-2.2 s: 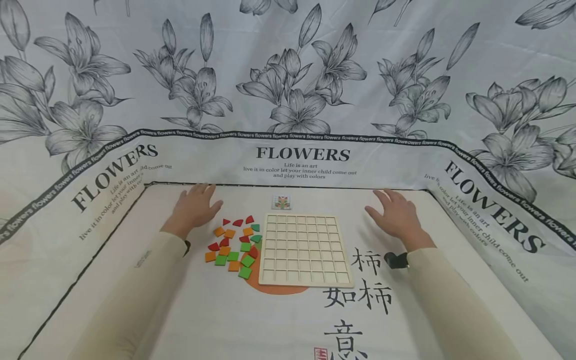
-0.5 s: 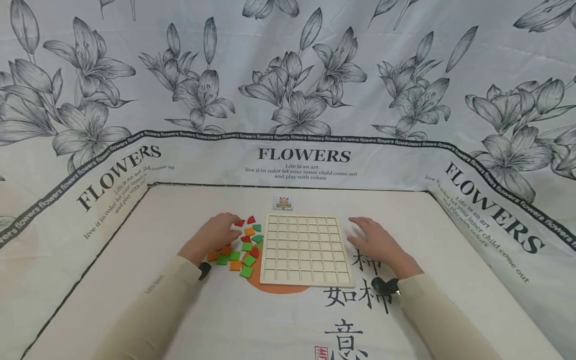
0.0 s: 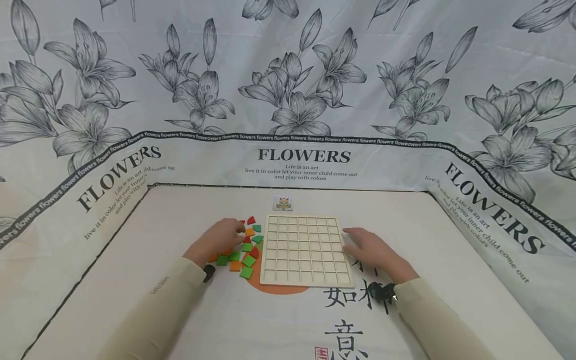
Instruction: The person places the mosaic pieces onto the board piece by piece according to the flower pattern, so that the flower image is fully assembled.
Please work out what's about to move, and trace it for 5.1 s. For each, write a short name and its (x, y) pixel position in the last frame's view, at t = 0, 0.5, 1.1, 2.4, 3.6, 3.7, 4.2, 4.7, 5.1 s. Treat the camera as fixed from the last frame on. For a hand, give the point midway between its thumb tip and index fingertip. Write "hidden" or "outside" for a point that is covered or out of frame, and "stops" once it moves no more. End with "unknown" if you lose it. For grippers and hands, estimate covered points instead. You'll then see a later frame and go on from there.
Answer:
red quarter-circle tile: (247, 240) (247, 239) (246, 238) (274, 229) (306, 225) (308, 225) (310, 220) (313, 222) (312, 225)
left hand: (255, 235) (259, 240) (259, 241) (286, 228) (313, 224) (314, 224) (321, 223) (326, 225) (324, 229)

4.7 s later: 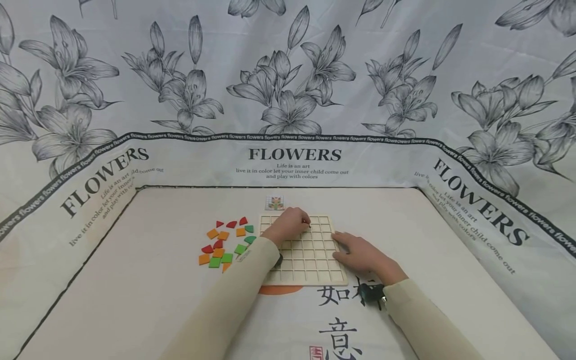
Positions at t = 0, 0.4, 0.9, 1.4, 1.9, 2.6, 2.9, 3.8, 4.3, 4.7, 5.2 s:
left hand: (318, 223) (317, 227) (317, 228) (318, 226) (315, 225) (312, 228) (314, 228) (300, 216) (271, 210) (256, 215) (253, 221)

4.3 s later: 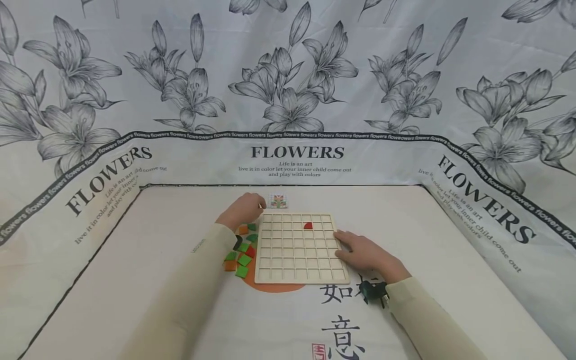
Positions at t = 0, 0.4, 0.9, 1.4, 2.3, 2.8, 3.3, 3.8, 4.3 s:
red quarter-circle tile: (246, 219) (246, 219) (246, 219) (247, 219) (260, 211) (274, 215) (285, 220) (288, 225) (289, 226)
left hand: (274, 208) (259, 213) (256, 219) (258, 220) (269, 212) (284, 213) (295, 218) (298, 222) (297, 224)

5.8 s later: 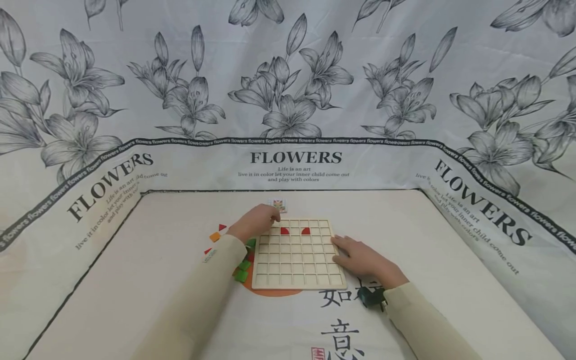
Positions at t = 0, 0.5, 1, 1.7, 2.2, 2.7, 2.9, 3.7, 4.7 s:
red triangle tile: (221, 227) (221, 227) (221, 227) (221, 227) (220, 225) (227, 219) (234, 216) (266, 218) (295, 226)
left hand: (286, 220) (259, 217) (241, 224) (233, 228) (231, 230) (240, 227) (248, 224) (279, 224) (303, 232)

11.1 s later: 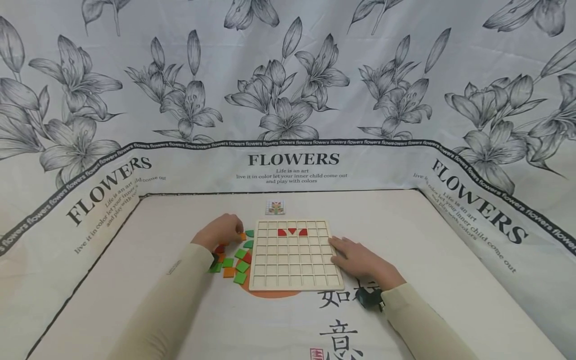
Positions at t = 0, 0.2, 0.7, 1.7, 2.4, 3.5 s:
orange square tile: (242, 237) (242, 237) (248, 231) (284, 236) (293, 237) (294, 240)
left hand: (253, 237) (252, 237) (260, 233) (294, 236) (303, 237) (303, 240)

